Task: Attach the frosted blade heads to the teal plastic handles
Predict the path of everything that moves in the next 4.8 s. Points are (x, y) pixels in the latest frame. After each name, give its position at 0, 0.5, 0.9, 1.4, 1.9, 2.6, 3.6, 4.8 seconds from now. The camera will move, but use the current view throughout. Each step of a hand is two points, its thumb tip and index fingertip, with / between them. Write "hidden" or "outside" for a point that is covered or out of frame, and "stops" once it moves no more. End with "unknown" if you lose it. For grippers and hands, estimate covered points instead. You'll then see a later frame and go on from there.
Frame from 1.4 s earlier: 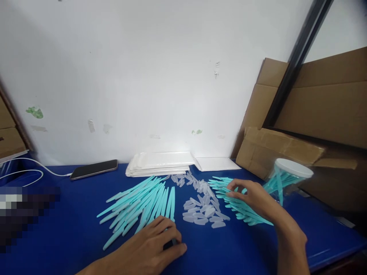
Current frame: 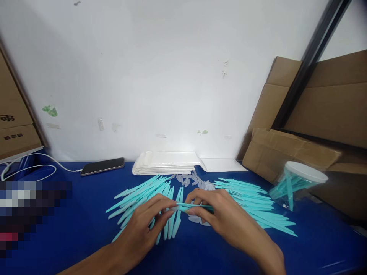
teal plastic handle: (197, 206) (196, 206) (197, 205) (196, 208) (186, 214) (195, 209) (208, 184) (217, 205)
frosted blade head: (175, 207) (176, 208) (177, 209) (176, 209) (177, 219) (177, 212) hidden hidden
left hand: (172, 212)/(182, 203) (170, 211)/(182, 204) (166, 211)/(178, 209) (164, 214)/(174, 216) (167, 223)/(176, 222) (164, 216)/(176, 208) (156, 209)/(161, 214) (164, 215)/(177, 207)
right hand: (189, 210)/(186, 209) (189, 209)/(185, 209) (190, 206)/(186, 206) (187, 210)/(184, 212) (179, 220)/(175, 218) (184, 210)/(189, 217) (205, 182)/(204, 182) (213, 214)/(217, 220)

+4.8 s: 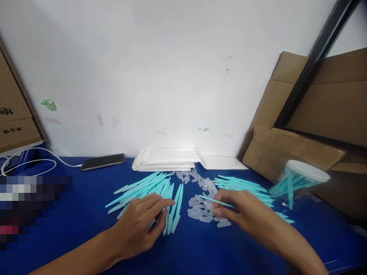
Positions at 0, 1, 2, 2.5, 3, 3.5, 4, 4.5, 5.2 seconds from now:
teal plastic handle: (217, 202) (191, 204) (187, 207) (185, 210) (179, 193) (169, 199) (178, 195) stops
frosted blade head: hidden (172, 201) (174, 207) (174, 209) hidden hidden hidden hidden hidden
teal plastic handle: hidden hidden hidden hidden hidden (264, 222) (263, 196) (238, 192) (211, 202)
left hand: (164, 211)/(176, 203) (163, 200)/(167, 203) (167, 205)/(170, 209) (167, 210)/(175, 207) (162, 200)/(166, 198) (158, 198)/(162, 198) (175, 216)/(186, 215) (200, 222)/(203, 218) (179, 208)/(186, 205)
right hand: (213, 211)/(216, 217) (194, 200)/(198, 212) (187, 203)/(191, 215) (180, 205)/(180, 207) (232, 192)/(232, 191) (256, 217)/(256, 216) (248, 190)/(252, 193) (237, 192)/(234, 193) (209, 206)/(206, 201)

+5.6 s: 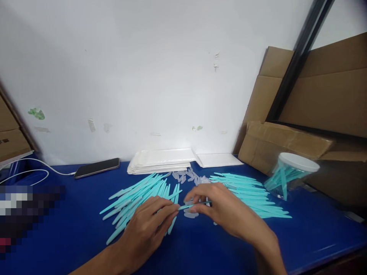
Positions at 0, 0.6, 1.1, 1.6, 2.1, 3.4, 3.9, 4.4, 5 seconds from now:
teal plastic handle: (195, 205) (187, 194) hidden hidden hidden hidden hidden hidden hidden
teal plastic handle: hidden hidden hidden (260, 197) (224, 195) (202, 214) (190, 218) (161, 202) hidden
frosted blade head: hidden hidden hidden hidden (194, 222) (183, 215) (177, 221) hidden hidden
left hand: (173, 213)/(181, 208) (171, 210)/(178, 204) (162, 207)/(169, 207) (171, 219)/(175, 213) (182, 232)/(198, 224) (173, 219)/(187, 210) (175, 226)/(189, 214) (164, 219)/(167, 228) (177, 230)/(190, 214)
right hand: (193, 206)/(185, 199) (211, 192)/(206, 183) (260, 211)/(256, 200) (247, 197)/(252, 200) (229, 195)/(231, 203) (208, 213)/(217, 229) (197, 216)/(195, 221) (263, 212)/(257, 202) (249, 202)/(251, 203)

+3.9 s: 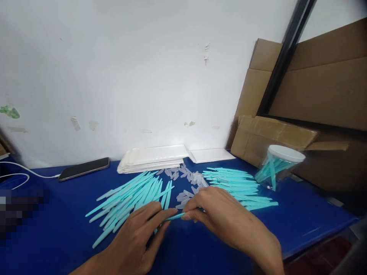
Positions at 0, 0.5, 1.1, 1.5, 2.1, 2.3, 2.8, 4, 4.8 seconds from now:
teal plastic handle: (180, 215) (151, 201) hidden hidden hidden hidden hidden hidden hidden
teal plastic handle: hidden hidden (251, 192) (245, 192) (200, 204) (198, 203) (195, 201) (193, 205) (190, 208)
frosted blade head: hidden (181, 207) (181, 207) (179, 221) (174, 210) (174, 210) (171, 209) (173, 214) hidden
left hand: (165, 224)/(179, 211) (153, 218)/(157, 227) (167, 228)/(181, 211) (169, 226)/(183, 213) (165, 214)/(175, 209) (166, 215)/(176, 209) (163, 214)/(174, 207) (163, 218)/(176, 205) (164, 226)/(179, 215)
right hand: (186, 213)/(184, 218) (253, 203)/(247, 194) (239, 195)/(242, 196) (233, 192)/(236, 194) (210, 199)/(207, 199) (205, 197)/(202, 198) (204, 192)/(202, 196) (195, 203)/(191, 209) (185, 212)/(180, 214)

